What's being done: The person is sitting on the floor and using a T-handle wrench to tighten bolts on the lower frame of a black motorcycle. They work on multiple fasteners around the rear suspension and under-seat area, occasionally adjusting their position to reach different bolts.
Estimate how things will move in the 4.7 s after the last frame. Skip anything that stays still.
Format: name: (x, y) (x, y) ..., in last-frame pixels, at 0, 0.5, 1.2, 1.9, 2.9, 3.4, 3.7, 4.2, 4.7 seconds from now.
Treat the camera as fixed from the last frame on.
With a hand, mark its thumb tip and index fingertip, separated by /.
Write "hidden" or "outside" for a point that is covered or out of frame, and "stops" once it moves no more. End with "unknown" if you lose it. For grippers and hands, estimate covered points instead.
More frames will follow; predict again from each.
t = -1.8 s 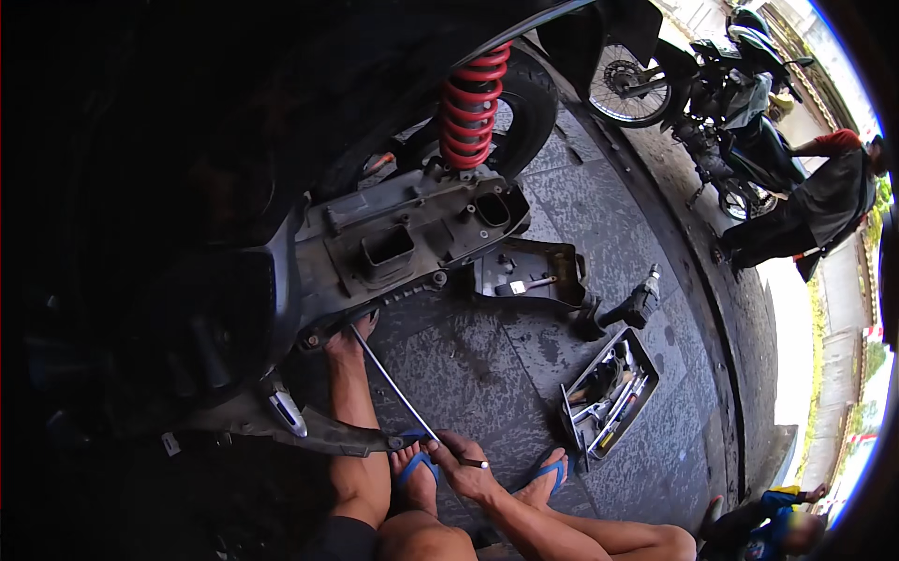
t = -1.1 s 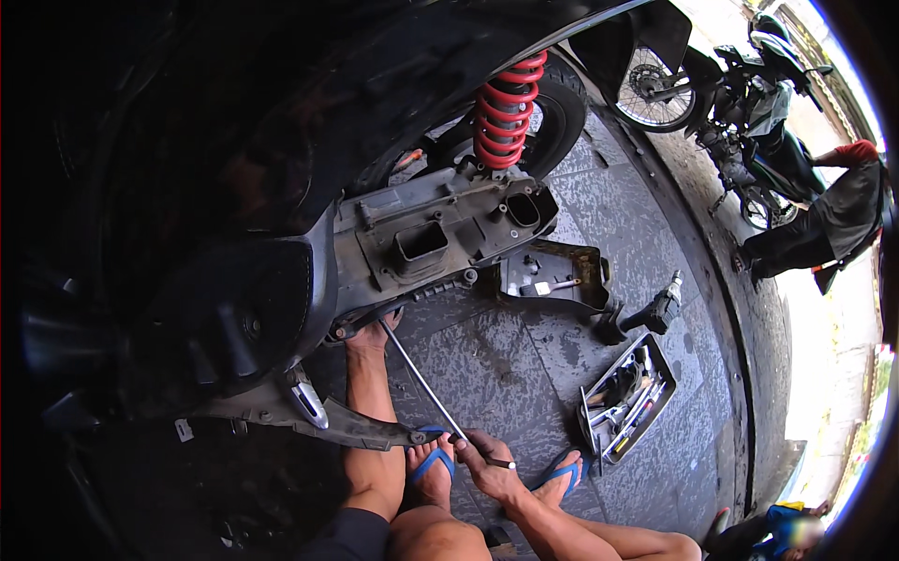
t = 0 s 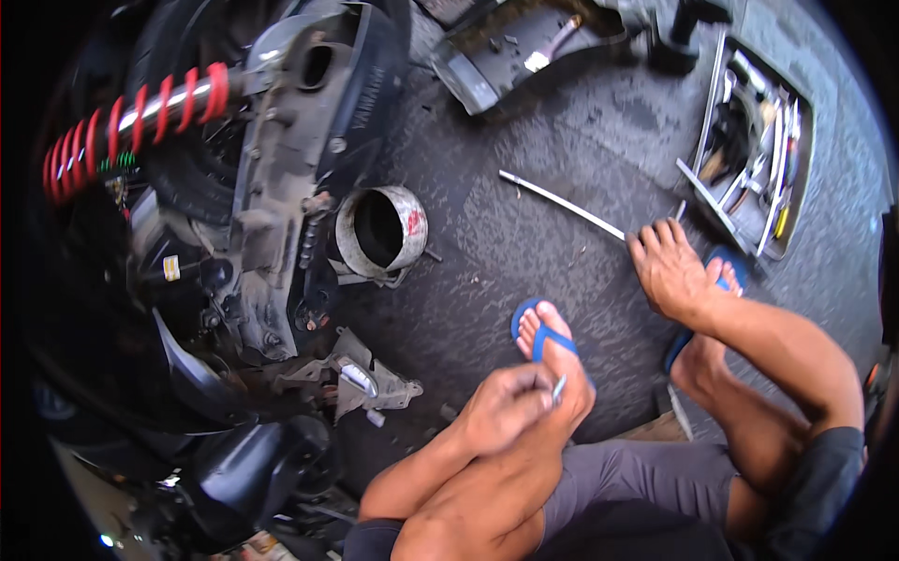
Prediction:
small silver bolt: (558, 388) (475, 260) (412, 172) (361, 137) hidden hidden hidden hidden hidden
left hand: (548, 386)/(549, 390) (483, 280)/(480, 269) (267, 189)/(232, 162) (272, 206)/(247, 201) (307, 209)/(277, 197) (334, 174)/(304, 165) (313, 184)/(291, 170) (322, 179)/(297, 162) (324, 164)/(297, 151)
right hand: (646, 273)/(639, 250) (512, 296)/(501, 260) (428, 182)/(422, 184) (374, 144)/(367, 145) (376, 155)/(365, 148) (376, 149)/(373, 146) (362, 145)/(357, 142) (378, 139)/(372, 137) (375, 124)/(367, 122)

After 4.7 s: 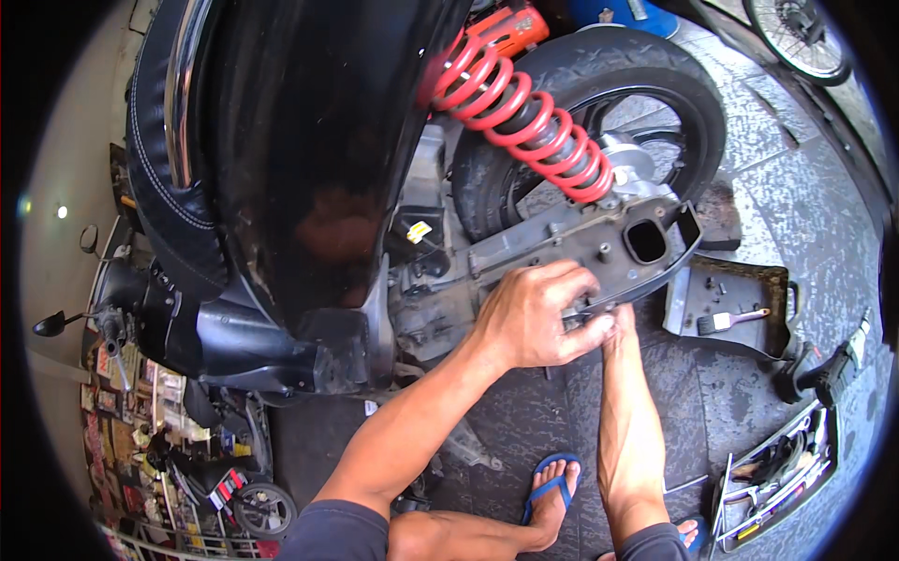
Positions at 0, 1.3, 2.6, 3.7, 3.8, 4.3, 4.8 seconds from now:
small silver bolt: hidden (505, 406) (416, 297) hidden hidden hidden hidden
left hand: (598, 320)/(590, 292) (494, 390)/(502, 394) (417, 366)/(436, 360) (406, 343)/(390, 324) (404, 344)/(387, 326) (408, 344)/(392, 329) (411, 344)/(397, 331)
right hand: (603, 270)/(596, 258) (510, 419)/(517, 404) (423, 315)/(436, 313) (400, 352)/(417, 347) (398, 353)/(415, 348) (393, 345)/(401, 340) (390, 346)/(398, 341)

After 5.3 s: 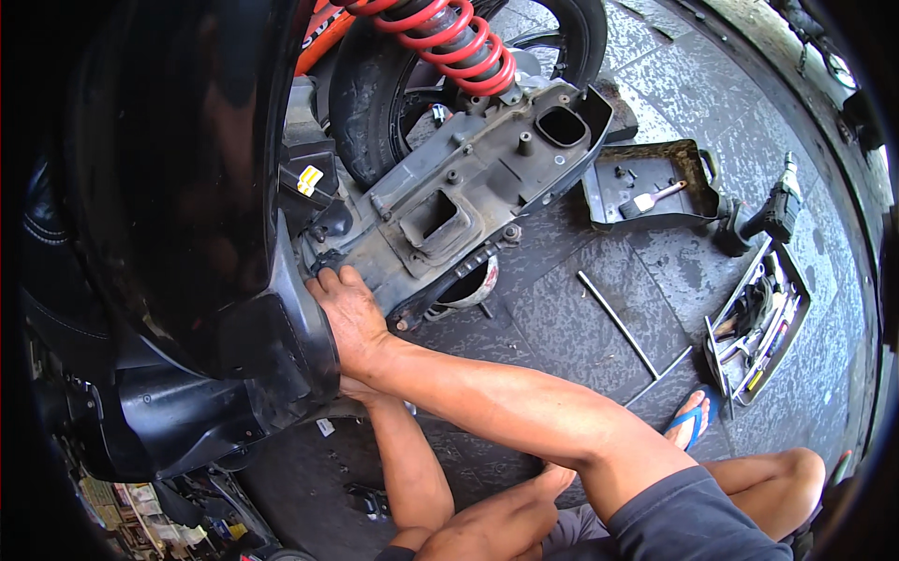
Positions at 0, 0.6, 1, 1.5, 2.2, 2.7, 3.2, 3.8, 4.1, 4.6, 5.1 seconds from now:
steel T-handle wrench: (627, 334) (627, 334) (619, 324) (608, 338) (386, 435) (364, 419) (370, 420) (367, 422) (365, 416) (362, 427) (362, 431)
left hand: (341, 330)/(323, 321) (340, 323)/(325, 316) (324, 308)/(314, 308) (306, 322)/(307, 311) (356, 396)/(391, 408) (339, 385)/(369, 402) (400, 441)/(421, 447) (381, 418)/(387, 441) (376, 415)/(388, 438) (364, 413)/(373, 432) (358, 408)/(364, 424)
right hand: (312, 322)/(311, 310) (326, 324)/(327, 310) (634, 358)/(649, 344) (626, 354)/(616, 366) (435, 490)/(438, 477) (405, 476)/(410, 466) (395, 466)/(380, 490) (412, 521)/(401, 504) (431, 474)/(421, 471) (427, 513)/(420, 489) (435, 450)/(431, 440)

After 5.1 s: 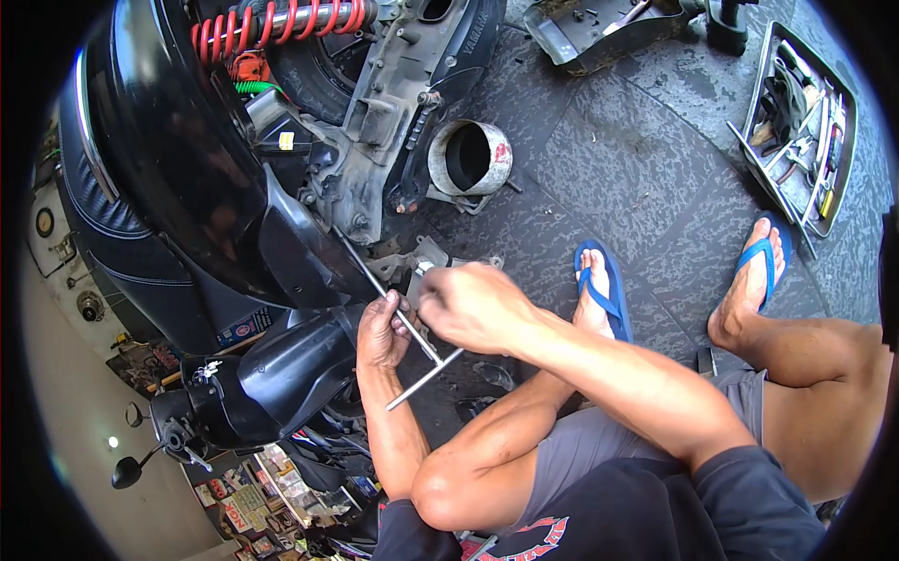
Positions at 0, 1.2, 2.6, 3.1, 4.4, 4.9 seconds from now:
steel T-handle wrench: (396, 310) (395, 309) (463, 273) (611, 240) (658, 190) (429, 302)
left hand: (391, 291)/(402, 306) (370, 288)/(390, 289) (368, 245)/(361, 247) (349, 211)/(348, 223) (357, 202)/(353, 207) (364, 239)/(357, 235)
right hand: (435, 302)/(443, 300) (406, 339)/(414, 350) (497, 307)/(510, 302) (625, 294)/(639, 294) (663, 223)/(671, 228) (446, 320)/(455, 339)

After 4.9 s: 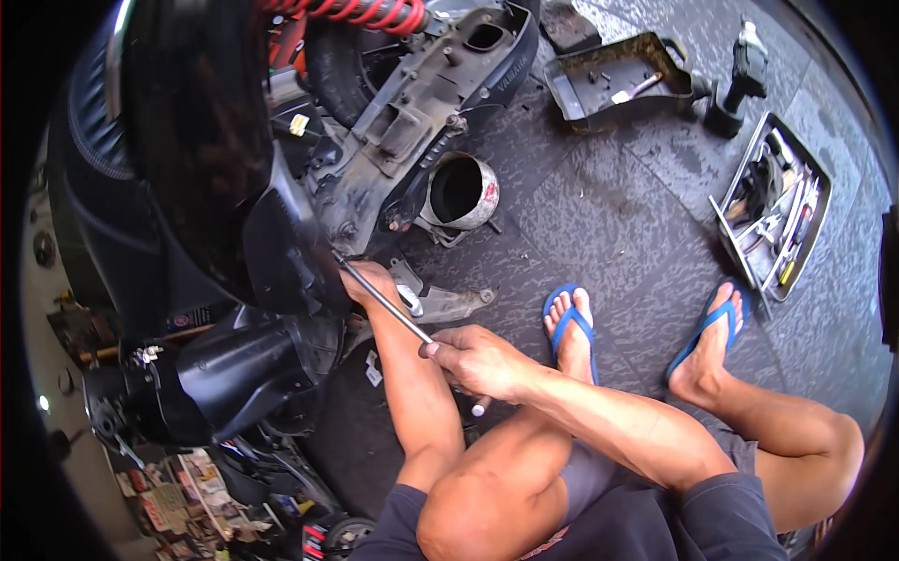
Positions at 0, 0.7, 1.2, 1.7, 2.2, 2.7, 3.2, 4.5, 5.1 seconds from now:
steel T-handle wrench: (412, 327) (393, 327) (454, 308) (462, 287) (463, 284) (464, 286) (473, 284) (461, 308) (544, 254)
left hand: (338, 253)/(331, 247) (350, 270)/(341, 262) (374, 244)/(360, 235) (395, 229)/(392, 225) (387, 226)/(383, 221) (390, 225)/(385, 219) (388, 223)/(379, 218) (368, 232)/(358, 227) (345, 209)/(336, 208)
right hand: (429, 347)/(432, 367) (398, 334)/(394, 351) (420, 328)/(423, 327) (409, 331)/(433, 320) (414, 323)/(427, 317) (415, 322)/(423, 321) (416, 323)/(439, 322) (419, 347)/(442, 333) (526, 336)/(576, 321)

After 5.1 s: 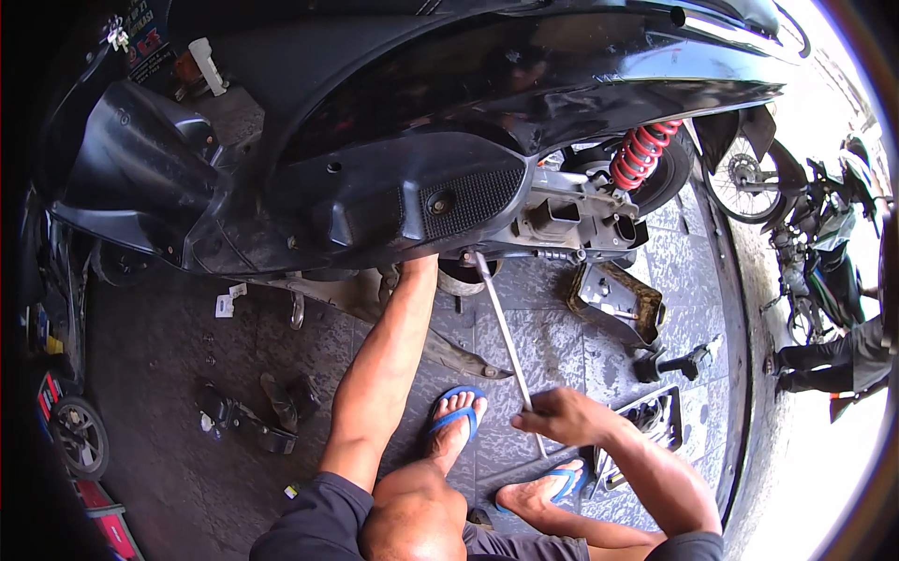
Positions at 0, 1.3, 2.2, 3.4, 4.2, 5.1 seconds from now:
steel T-handle wrench: (515, 365) (541, 388) stops
small silver bolt: hidden (451, 293) (425, 267) hidden hidden hidden
left hand: (437, 192)/(428, 181) (448, 295)/(450, 300) (402, 325)/(401, 317) (383, 197)/(378, 193) (376, 202)/(374, 197) (389, 195)/(393, 190)
right hand: (515, 419)/(539, 428) (559, 376)/(559, 373) (429, 273)/(429, 269) (372, 239)/(363, 234) (372, 235)/(369, 228) (447, 287)/(460, 289)

